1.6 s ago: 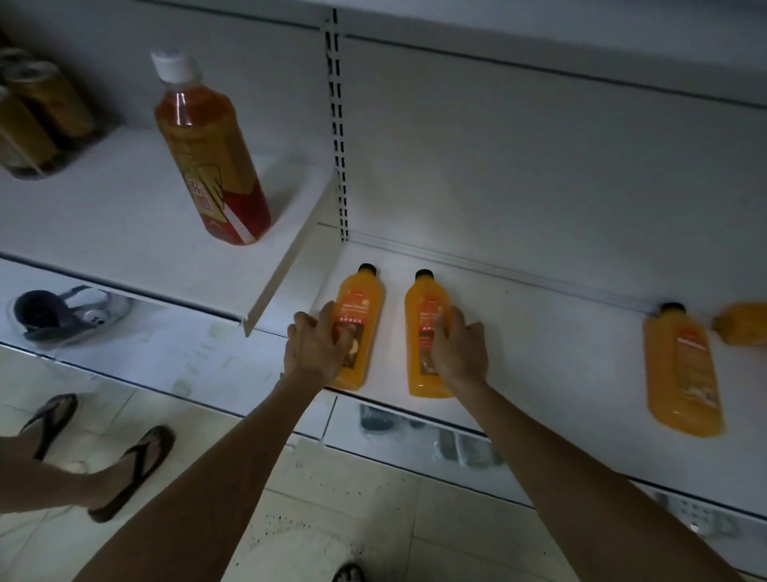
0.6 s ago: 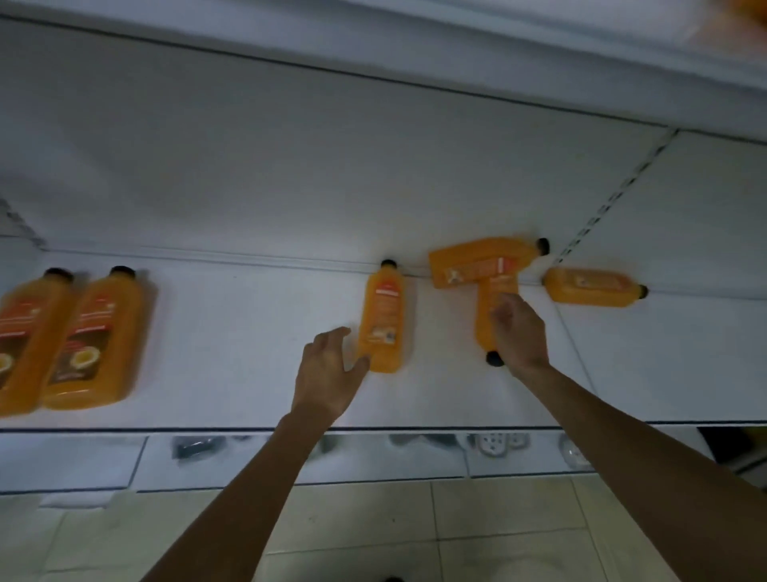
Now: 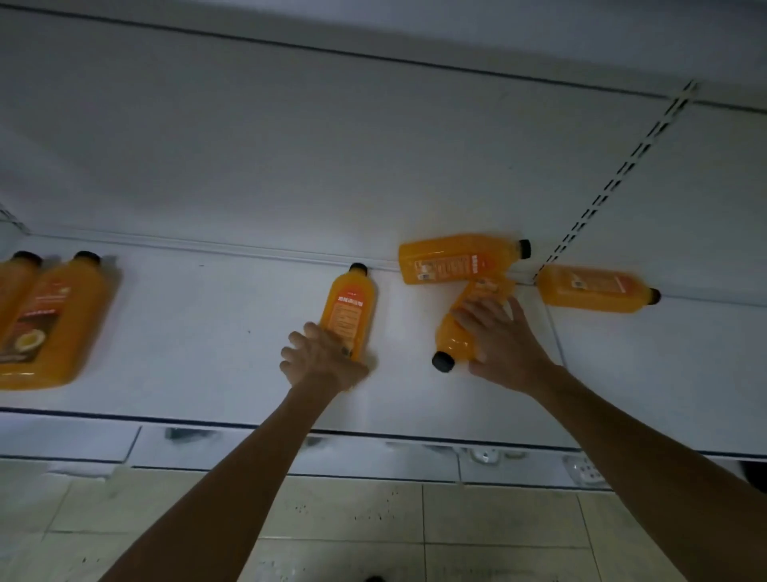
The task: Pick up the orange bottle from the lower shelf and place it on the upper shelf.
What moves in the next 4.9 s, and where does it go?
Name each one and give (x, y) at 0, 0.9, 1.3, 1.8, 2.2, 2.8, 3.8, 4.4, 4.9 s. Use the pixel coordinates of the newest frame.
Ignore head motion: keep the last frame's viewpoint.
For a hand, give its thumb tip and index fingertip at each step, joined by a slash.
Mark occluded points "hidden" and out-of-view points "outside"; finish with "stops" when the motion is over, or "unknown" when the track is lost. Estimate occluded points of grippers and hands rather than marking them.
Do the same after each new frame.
orange juice bottle: (346, 314) (159, 357) (139, 344) (104, 330) (109, 320) stops
orange juice bottle: (467, 324) (268, 363) (204, 338) (175, 324) stops
orange juice bottle: (461, 258) (461, 258) (461, 258) (461, 258) (461, 258) (440, 272) (429, 384) (179, 567) (73, 439)
orange juice bottle: (596, 289) (596, 289) (596, 289) (596, 289) (596, 289) (603, 290) (561, 327) (296, 428) (197, 345)
left hand: (371, 363)/(315, 332) (93, 354)/(127, 359) (89, 370)/(113, 398) (143, 375)/(156, 397) (321, 323)/(316, 322) (476, 309)/(456, 274) (464, 373)/(437, 387) outside outside
right hand: (469, 368)/(457, 317) (242, 323)/(281, 326) (159, 319)/(232, 302) (192, 302)/(224, 296) (418, 306)/(431, 285) (621, 323)/(636, 282) (556, 348)/(577, 314) (266, 449)/(269, 448) (152, 345)/(175, 340)

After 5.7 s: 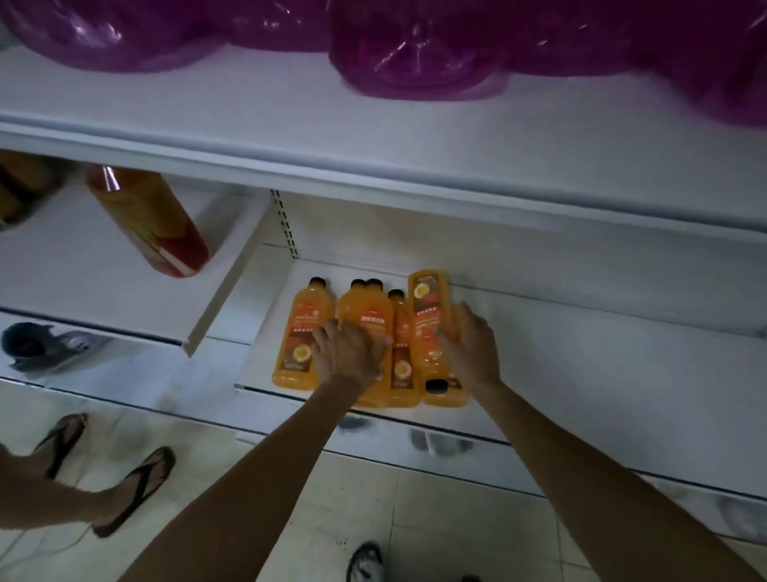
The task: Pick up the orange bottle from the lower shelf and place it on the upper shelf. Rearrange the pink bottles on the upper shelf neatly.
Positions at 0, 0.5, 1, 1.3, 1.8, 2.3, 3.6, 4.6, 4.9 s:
orange juice bottle: (370, 340) (371, 327) (372, 315) stops
pink floor cleaner bottle: (114, 32) (114, 32) (114, 32) (114, 32) (114, 32) (114, 32) (114, 32) outside outside
left hand: (387, 332)/(347, 322) (432, 376)/(403, 320) unknown
right hand: (427, 320)/(448, 309) (474, 362)/(480, 324) unknown

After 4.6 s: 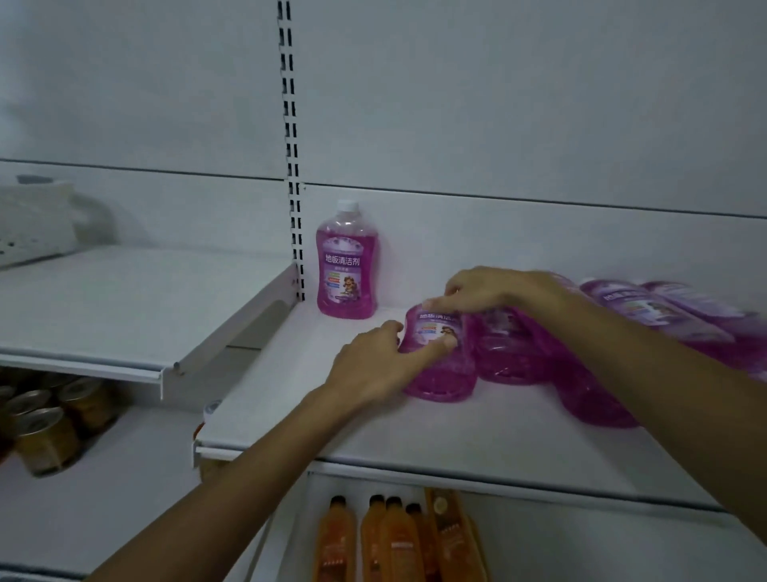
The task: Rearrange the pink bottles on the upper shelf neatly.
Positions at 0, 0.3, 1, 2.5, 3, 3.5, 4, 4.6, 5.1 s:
pink floor cleaner bottle: (440, 352) (435, 335) (387, 303) (342, 276) stops
pink floor cleaner bottle: (561, 294) (561, 294) (561, 294) (577, 315) (562, 313) (501, 282) (437, 292) (404, 267) (399, 250)
left hand: (450, 337)/(414, 333) (465, 368)/(414, 308) (371, 370)/(350, 357) (631, 350)/(556, 296) (616, 349)/(548, 309) (535, 354)/(496, 254) (425, 379)/(413, 354) (420, 376)/(411, 349) (430, 365)/(417, 345)
right hand: (421, 304)/(453, 313) (410, 298)/(433, 279) (372, 300)/(371, 214) (524, 271)/(537, 283) (519, 272)/(529, 279) (493, 259)/(486, 215) (434, 283)/(446, 209) (397, 269)/(405, 200) (476, 275)/(493, 263)

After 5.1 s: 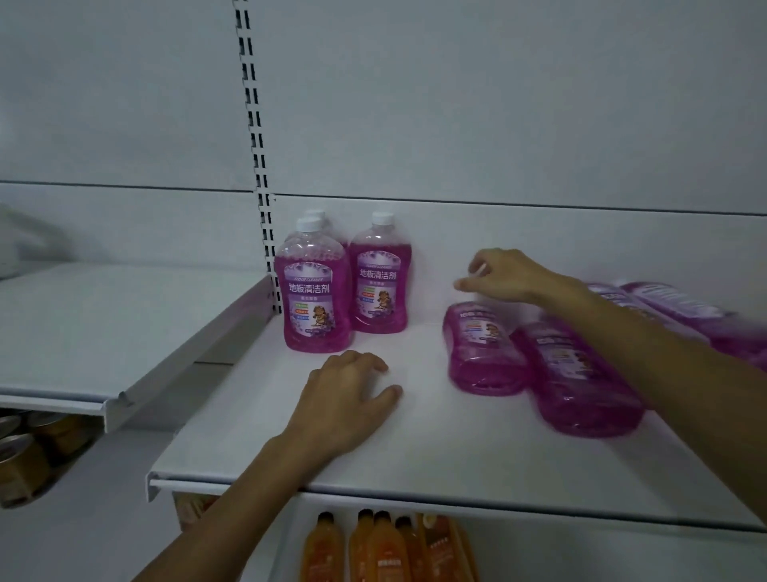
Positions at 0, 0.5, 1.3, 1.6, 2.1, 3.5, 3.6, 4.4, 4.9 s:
pink floor cleaner bottle: (483, 347) (479, 346) (414, 320) (392, 304) (381, 290) (387, 293) stops
pink floor cleaner bottle: (641, 314) (641, 314) (641, 314) (641, 314) (641, 314) (602, 282) (574, 277) (474, 299) (453, 284)
left hand: (403, 380)/(392, 358) (488, 368)/(443, 360) (410, 385)/(395, 342) (395, 394)/(369, 374) (394, 395)/(370, 377) (585, 329)/(554, 269) (547, 329)/(504, 263) (458, 401)/(431, 377) (462, 398)/(436, 374)
right hand: (453, 283)/(471, 269) (450, 314)/(470, 313) (415, 334)/(422, 226) (392, 316)/(399, 221) (377, 300)/(396, 211) (556, 284)/(571, 203) (535, 277)/(553, 196) (453, 303)/(459, 222) (437, 281)/(441, 210)

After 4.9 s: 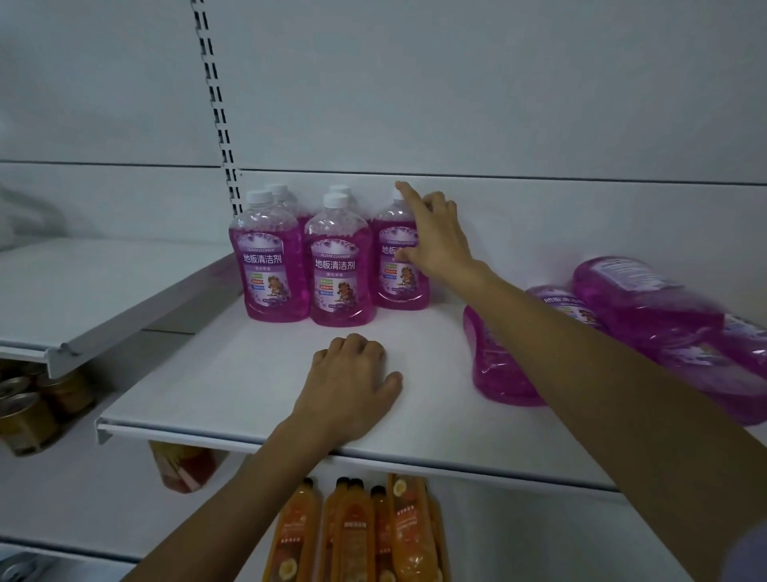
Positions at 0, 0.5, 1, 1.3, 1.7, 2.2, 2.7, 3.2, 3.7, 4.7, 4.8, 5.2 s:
pink floor cleaner bottle: (400, 254) (425, 215) stops
pink floor cleaner bottle: (503, 362) (503, 362) (504, 344) (479, 307) (456, 293) (405, 264) stops
pink floor cleaner bottle: (645, 300) (645, 300) (645, 300) (645, 300) (645, 300) (645, 300) (645, 300) (665, 296) (673, 229) (499, 255) stops
left hand: (400, 364)/(384, 343) (517, 342)/(476, 317) (517, 346)/(494, 307) (487, 376)/(442, 274) (461, 373)/(420, 282) (437, 367)/(395, 350) (582, 332)/(542, 306) (694, 313)/(660, 300) (692, 259)/(640, 239) (495, 378)/(475, 344) stops
right hand: (396, 254)/(399, 183) (501, 268)/(510, 273) (464, 292)/(480, 273) (480, 293)/(476, 214) (463, 294)/(454, 207) (405, 270)/(401, 193) (555, 226)/(560, 200) (600, 260)/(612, 278) (656, 130)/(611, 174) (453, 240)/(470, 208) (451, 240)/(470, 210) (454, 242)/(487, 212)

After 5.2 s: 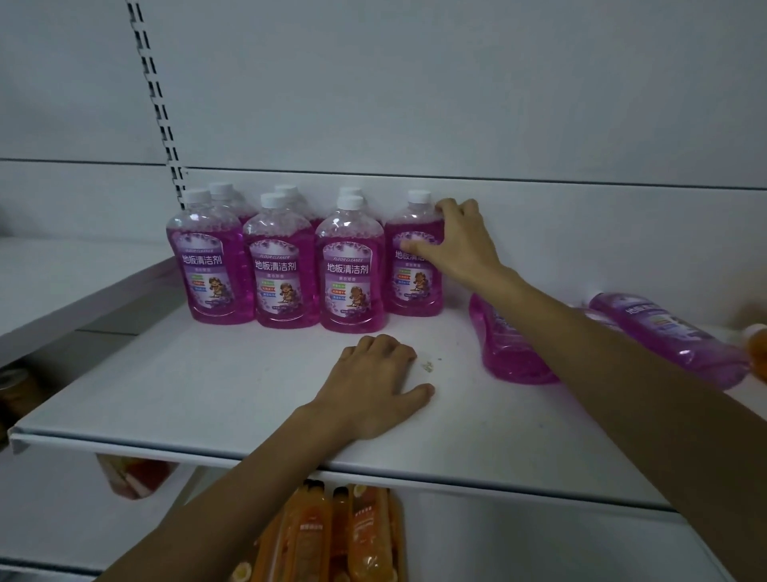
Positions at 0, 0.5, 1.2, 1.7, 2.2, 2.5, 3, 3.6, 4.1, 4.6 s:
pink floor cleaner bottle: (415, 256) (438, 223) stops
pink floor cleaner bottle: (512, 344) (515, 334) (477, 288) (433, 281) (420, 270) stops
pink floor cleaner bottle: (613, 383) (613, 383) (613, 383) (613, 383) (613, 383) (613, 383) (620, 368) (631, 343) (558, 318) (505, 275)
left hand: (432, 381)/(418, 346) (530, 344)/(482, 342) (493, 379)/(443, 272) (434, 380)/(405, 357) (442, 376)/(416, 340) (530, 349)/(501, 311) (678, 394)/(585, 358) (674, 394)/(611, 309) (536, 385)/(520, 302) (501, 396)/(480, 358)
right hand: (400, 243)/(436, 212) (505, 293)/(521, 309) (474, 275)/(496, 225) (429, 275)/(449, 225) (426, 261)/(446, 215) (542, 250)/(542, 244) (550, 305)/(564, 324) (563, 286)/(577, 260) (547, 320)/(541, 235) (502, 276)/(511, 210)

